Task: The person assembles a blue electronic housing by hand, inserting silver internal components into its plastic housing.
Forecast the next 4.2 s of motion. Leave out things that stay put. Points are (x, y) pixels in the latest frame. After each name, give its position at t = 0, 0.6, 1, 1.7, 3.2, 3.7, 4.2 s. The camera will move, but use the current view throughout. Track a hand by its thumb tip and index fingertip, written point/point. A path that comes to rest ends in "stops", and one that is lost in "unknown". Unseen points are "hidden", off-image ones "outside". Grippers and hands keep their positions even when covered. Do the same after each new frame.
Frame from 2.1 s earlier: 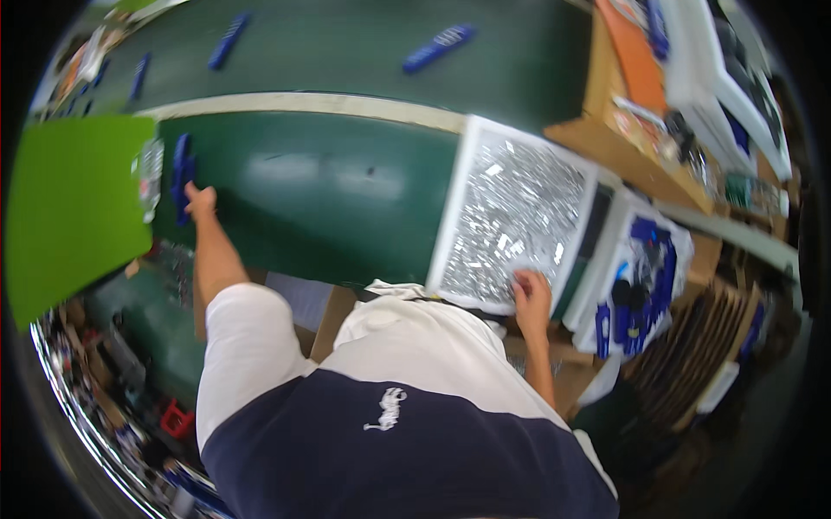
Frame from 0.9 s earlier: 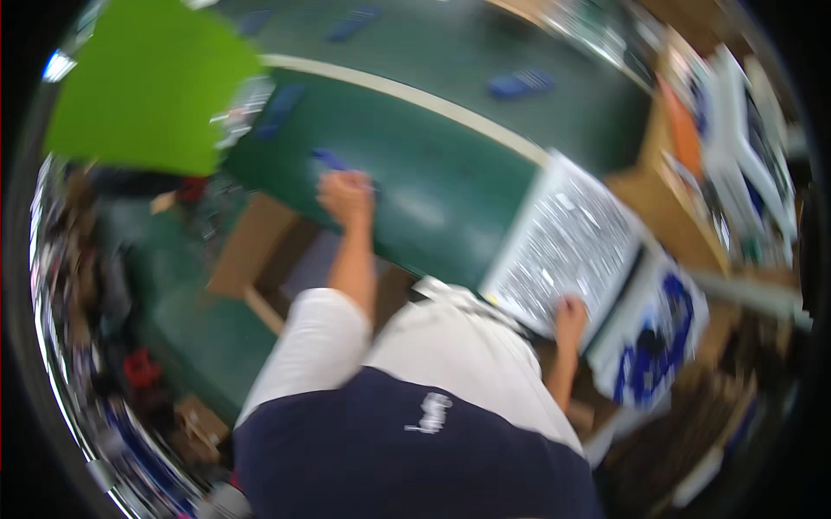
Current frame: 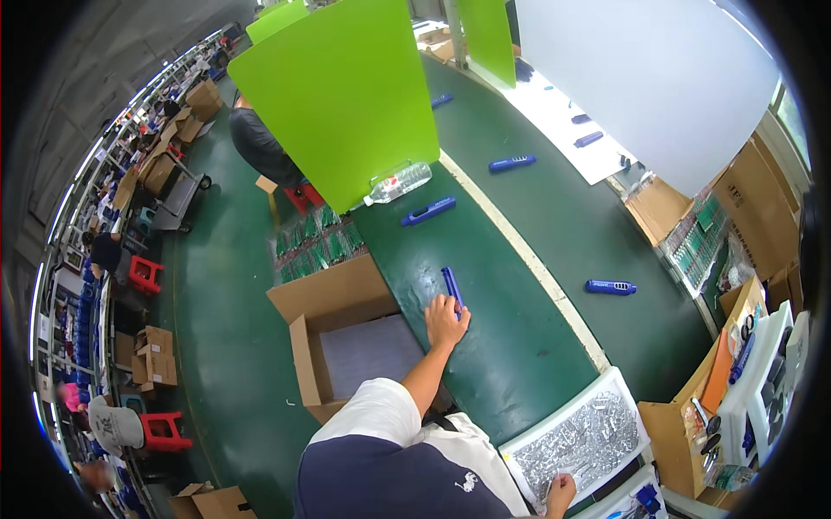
blue plastic housing: (452, 292) (453, 292) (456, 293) (448, 292) (549, 422) (574, 423) (560, 431)
silver button insert: hidden hidden hidden hidden (575, 477) (573, 461) (563, 446)
left hand: (466, 306)/(457, 308) (467, 307)/(457, 307) (465, 310)/(457, 310) (452, 300)/(445, 302) (559, 448)/(570, 417) (569, 430)/(572, 425) (561, 462)/(580, 432)
right hand: (558, 476)/(558, 478) (563, 474)/(561, 477) (582, 478)/(582, 479) (569, 477)/(568, 467) (580, 470)/(581, 469) (585, 467)/(587, 466) (569, 455)/(572, 458)

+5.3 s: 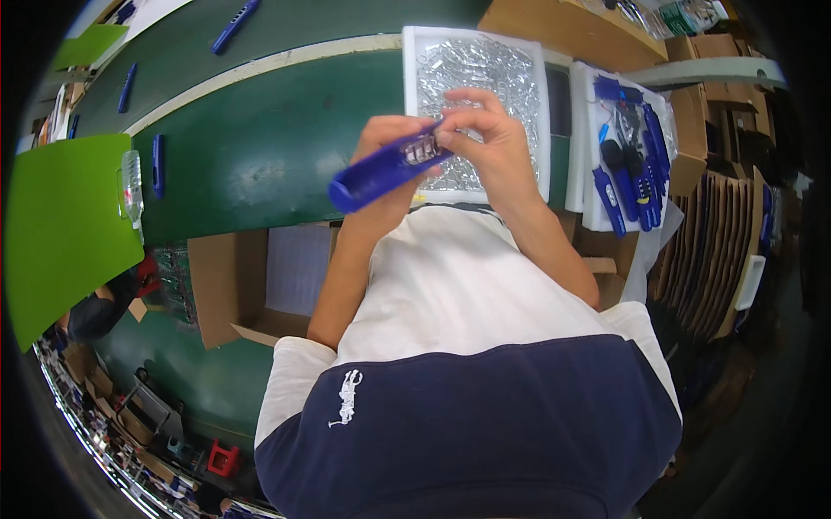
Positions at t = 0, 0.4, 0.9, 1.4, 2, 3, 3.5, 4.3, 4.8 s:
blue plastic housing: (392, 166) (399, 158) (419, 192) (437, 188) (434, 173) (438, 159) (430, 170) (330, 90) outside
silver button insert: (422, 151) (438, 144) (460, 178) (484, 202) (461, 170) (458, 173) (454, 175) (325, 67) outside
left hand: (447, 169)/(417, 128) (444, 167)/(409, 125) (455, 182)/(424, 144) (385, 199)/(381, 146) (428, 164)/(428, 158) (413, 180)/(409, 165) (403, 186)/(397, 144) (340, 122)/(326, 111) (343, 21)/(326, 5)
right hand: (438, 138)/(439, 130) (448, 139)/(453, 131) (444, 148)/(451, 146) (443, 157)/(467, 142) (444, 159)/(464, 151) (446, 159)/(446, 142) (445, 177)/(444, 141) (490, 168)/(496, 144) (495, 169)/(498, 165)

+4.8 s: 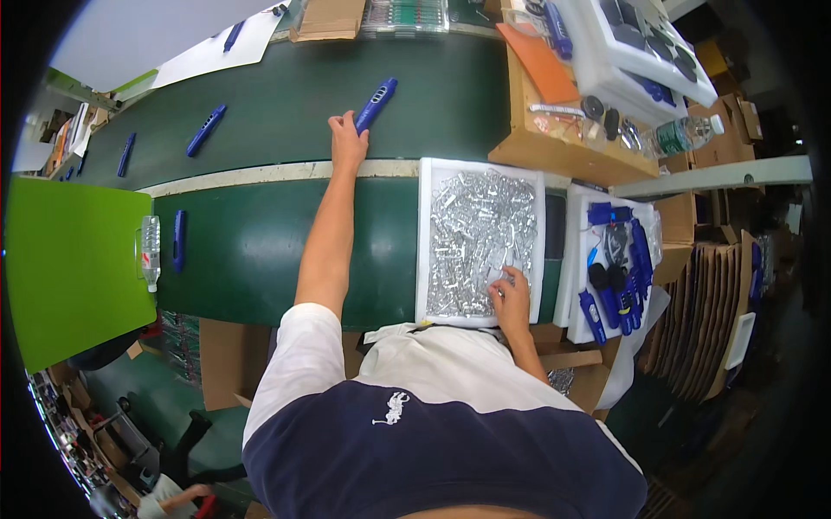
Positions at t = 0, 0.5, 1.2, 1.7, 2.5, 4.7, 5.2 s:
blue plastic housing: (374, 108) (324, 270) stops
blue plastic housing: (179, 240) (179, 240) (196, 236) (277, 254) (440, 341) (431, 330) (442, 319)
silver button insert: (379, 95) (338, 89) (338, 89) (338, 89) hidden hidden hidden
silver button insert: hidden hidden hidden (501, 263) (483, 270) (447, 288) (448, 287)
left hand: (365, 130)/(350, 111) (218, 204)/(205, 196) (210, 226)/(202, 222) (291, 266)/(261, 257) (421, 299)/(443, 287) (414, 303)/(436, 305) (426, 301)/(440, 298)
right hand: (493, 290)/(496, 287) (501, 289)/(504, 285) (518, 262)/(518, 263) (500, 261)/(497, 258) (510, 250)/(489, 252) (456, 282)/(462, 279) (453, 280)/(466, 272)

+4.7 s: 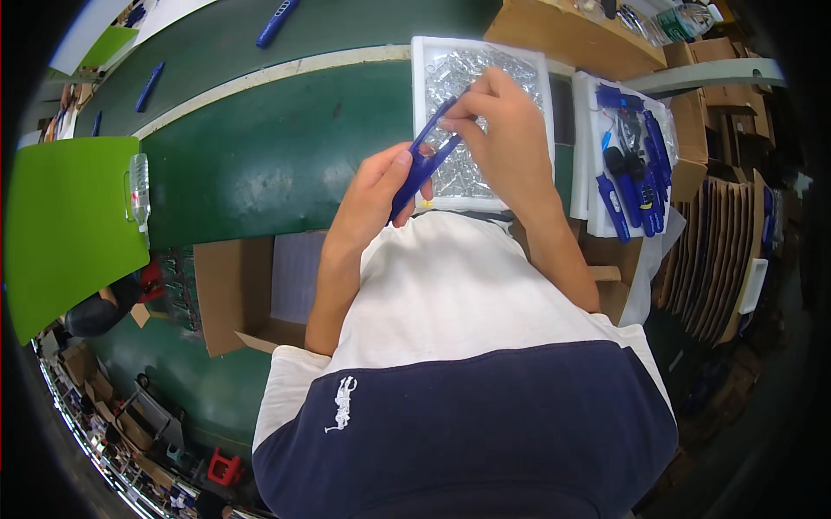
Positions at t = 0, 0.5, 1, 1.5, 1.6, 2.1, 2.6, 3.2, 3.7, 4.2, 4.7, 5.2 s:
blue plastic housing: (426, 156) (436, 143) (439, 140) (441, 144) (441, 147) (440, 149) (436, 160) (429, 163) (431, 160) (439, 158) (320, 48) (373, 1)
silver button insert: (444, 127) (446, 127) (445, 138) (442, 143) (442, 148) (450, 153) (461, 161) (439, 165) (466, 148) (467, 148) (328, 35) outside
left hand: (406, 147)/(435, 157) (421, 144)/(438, 148) (429, 143)/(422, 149) (434, 153)/(417, 160) (435, 154)/(416, 163) (421, 176)/(412, 158) (412, 185)/(409, 132) (405, 145)/(382, 136) (377, 170)/(372, 140) (398, 180)/(378, 143) (312, 64)/(302, 61) (368, 19)/(340, 9)
right hand: (454, 121)/(461, 114) (451, 121)/(465, 108) (450, 130)/(459, 86) (454, 148)/(449, 127) (455, 148)/(449, 132) (471, 148)/(468, 122) (476, 182)/(472, 133) (460, 191)/(454, 145) (482, 168)/(482, 133) (483, 163)/(484, 130) (502, 175)/(501, 160) (503, 182)/(502, 167)

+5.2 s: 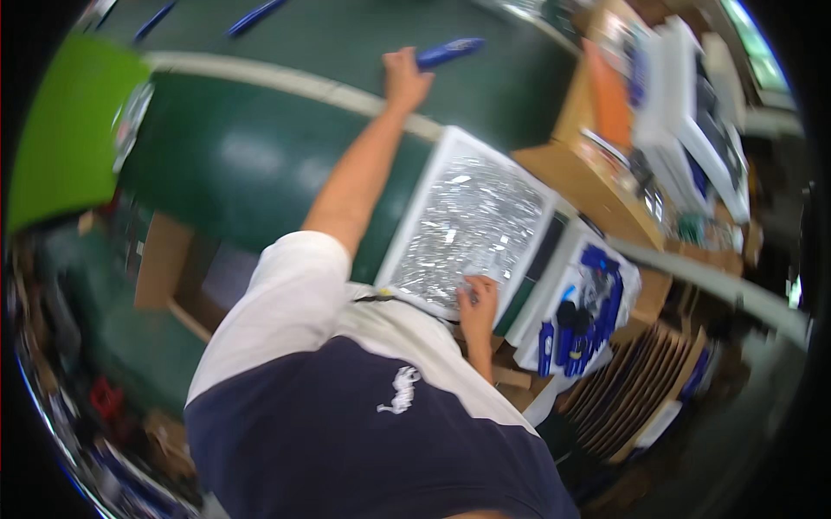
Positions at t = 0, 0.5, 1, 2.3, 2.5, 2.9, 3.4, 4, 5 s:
white foam sheet: (231, 276) (231, 276) (231, 276) (269, 303) (277, 310) (300, 306) (344, 287) (335, 288) (337, 307)
left hand: (429, 73)/(411, 48) (253, 266)/(248, 257) (286, 266)/(285, 264) (281, 336)/(280, 316) (313, 348)/(320, 331) (329, 297)/(332, 296) (351, 271)/(354, 267) (343, 294)/(345, 283) (305, 321)/(308, 321)
right hand: (462, 290)/(467, 278) (346, 250)/(332, 229) (306, 260)/(280, 224) (302, 240)/(270, 224) (302, 241)/(271, 223) (305, 239)/(270, 224) (312, 243)/(275, 217) (314, 241)/(276, 217) (315, 234)/(273, 217)

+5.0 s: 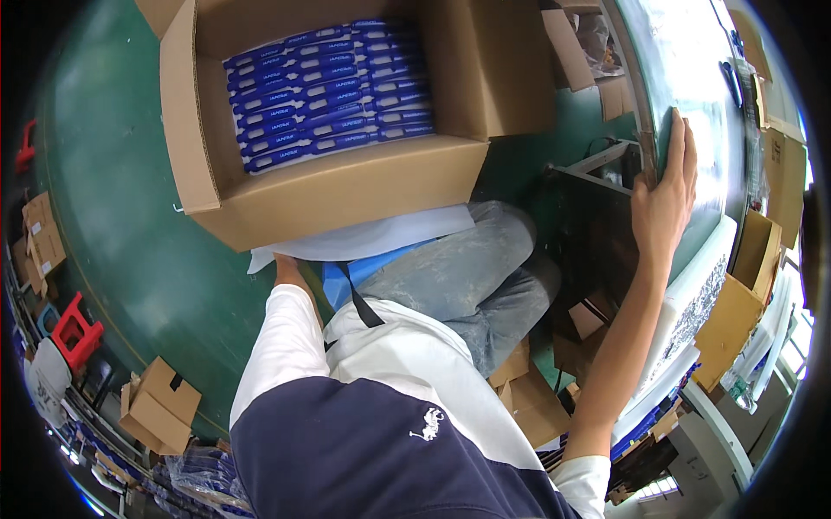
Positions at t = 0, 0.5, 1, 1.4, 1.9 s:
white foam sheet: (364, 237) (357, 238) (261, 260) hidden hidden
left hand: (303, 225)/(302, 227) (356, 263)/(353, 258) (346, 225)/(343, 215) (392, 235)/(389, 241) (372, 137)/(392, 126)

